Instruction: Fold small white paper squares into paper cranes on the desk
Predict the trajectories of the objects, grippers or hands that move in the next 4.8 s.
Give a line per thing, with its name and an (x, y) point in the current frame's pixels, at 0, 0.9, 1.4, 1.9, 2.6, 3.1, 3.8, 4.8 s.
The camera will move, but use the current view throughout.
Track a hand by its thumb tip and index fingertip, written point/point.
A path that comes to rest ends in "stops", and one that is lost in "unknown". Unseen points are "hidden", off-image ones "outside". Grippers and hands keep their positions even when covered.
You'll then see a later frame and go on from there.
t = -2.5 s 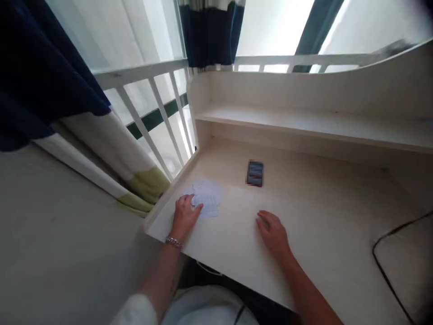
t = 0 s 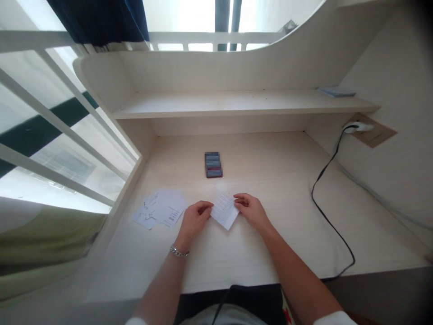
left hand: (210, 209)/(214, 207) (219, 228)/(223, 227) (217, 214)/(216, 214) (216, 210)/(212, 204) stops
right hand: (236, 204)/(233, 198) (235, 232)/(228, 218) (233, 210)/(230, 203) (232, 208)/(235, 200) (232, 207)/(237, 204) stops

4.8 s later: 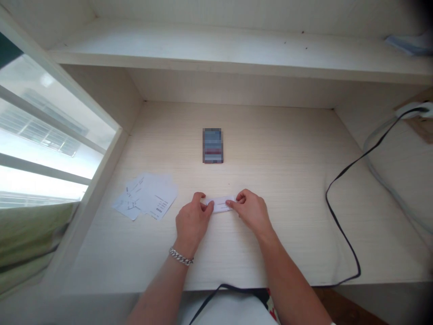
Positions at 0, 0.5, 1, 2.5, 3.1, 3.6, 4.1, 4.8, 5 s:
left hand: (211, 203)/(205, 198) (211, 203)/(205, 199) (211, 204)/(204, 201) (205, 210)/(207, 200) (214, 208)/(215, 200) (219, 203)/(222, 195) (217, 199)/(219, 200) (220, 202)/(222, 202) (221, 201)/(222, 202)
right hand: (230, 202)/(237, 203) (229, 202)/(237, 203) (229, 202)/(237, 203) (221, 221)/(219, 204) (225, 207)/(220, 205) (233, 192)/(231, 189) (229, 196)/(229, 193) stops

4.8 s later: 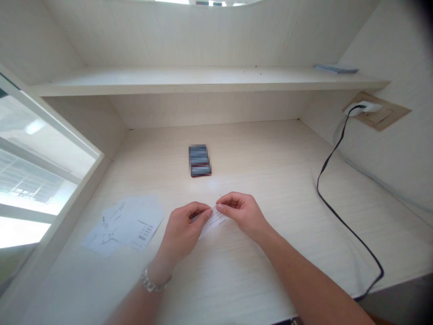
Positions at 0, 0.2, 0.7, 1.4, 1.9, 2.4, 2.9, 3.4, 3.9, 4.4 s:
small white printed paper square: (214, 219) (215, 220) (215, 217) (212, 222) (212, 222) (211, 225) (212, 215) (213, 214) (213, 210) (217, 204)
left hand: (212, 212)/(214, 214) (212, 212)/(214, 214) (211, 212)/(213, 214) (212, 212)/(216, 212) (211, 212)/(214, 215) (212, 210)/(214, 213) (209, 206)/(210, 206) (210, 206)/(210, 205) (208, 203)/(208, 201) (207, 201)/(212, 203)
right hand: (218, 208)/(217, 205) (219, 208)/(218, 205) (222, 201)/(219, 200) (218, 208)/(216, 208) (217, 208)/(216, 209) (216, 208)/(217, 202) (223, 197)/(221, 194) (222, 196)/(220, 199) (216, 202)/(218, 207) (218, 200)/(219, 204)

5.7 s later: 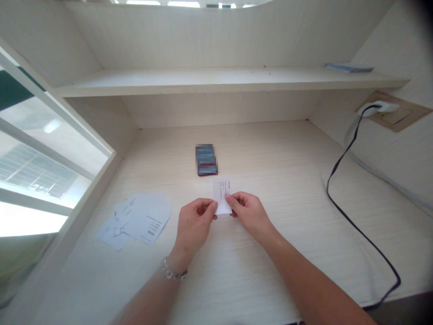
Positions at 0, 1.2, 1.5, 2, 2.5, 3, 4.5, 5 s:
small white printed paper square: (222, 197) (214, 211) (218, 211) (222, 217) (220, 208) (224, 213) (216, 221) (215, 224)
left hand: (218, 204)/(218, 205) (213, 201)/(212, 203) (212, 200)/(213, 201) (217, 204)/(217, 206) (209, 198)/(210, 199) (219, 208)/(220, 211) (217, 209)/(218, 204) (217, 209)/(220, 207)
right hand: (226, 197)/(227, 206) (225, 209)/(224, 212) (228, 204)/(226, 209) (230, 211)/(229, 215) (240, 203)/(238, 206) (231, 200)/(231, 204) (230, 210)/(223, 204) (232, 210)/(225, 207)

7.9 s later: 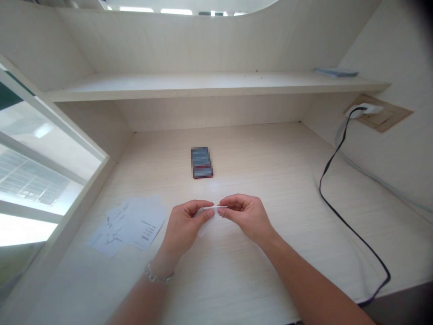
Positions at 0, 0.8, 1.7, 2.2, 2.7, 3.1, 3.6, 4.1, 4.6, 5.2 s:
small white printed paper square: (210, 219) (210, 218) (208, 224) (207, 225) (208, 224) (209, 225) (209, 223) (208, 223) (206, 227) (208, 222)
left hand: (214, 211)/(214, 206) (217, 214)/(215, 204) (215, 213)/(215, 211) (215, 213)/(216, 212) (215, 213)/(214, 213) (216, 214)/(215, 213) (216, 213)/(216, 208) (215, 213)/(216, 207) (211, 211)/(212, 214) (215, 213)/(213, 209)
right hand: (220, 212)/(220, 204) (221, 211)/(221, 204) (219, 215)/(219, 208) (221, 212)/(219, 206) (219, 212)/(217, 209) (227, 203)/(222, 203) (219, 213)/(219, 210) stops

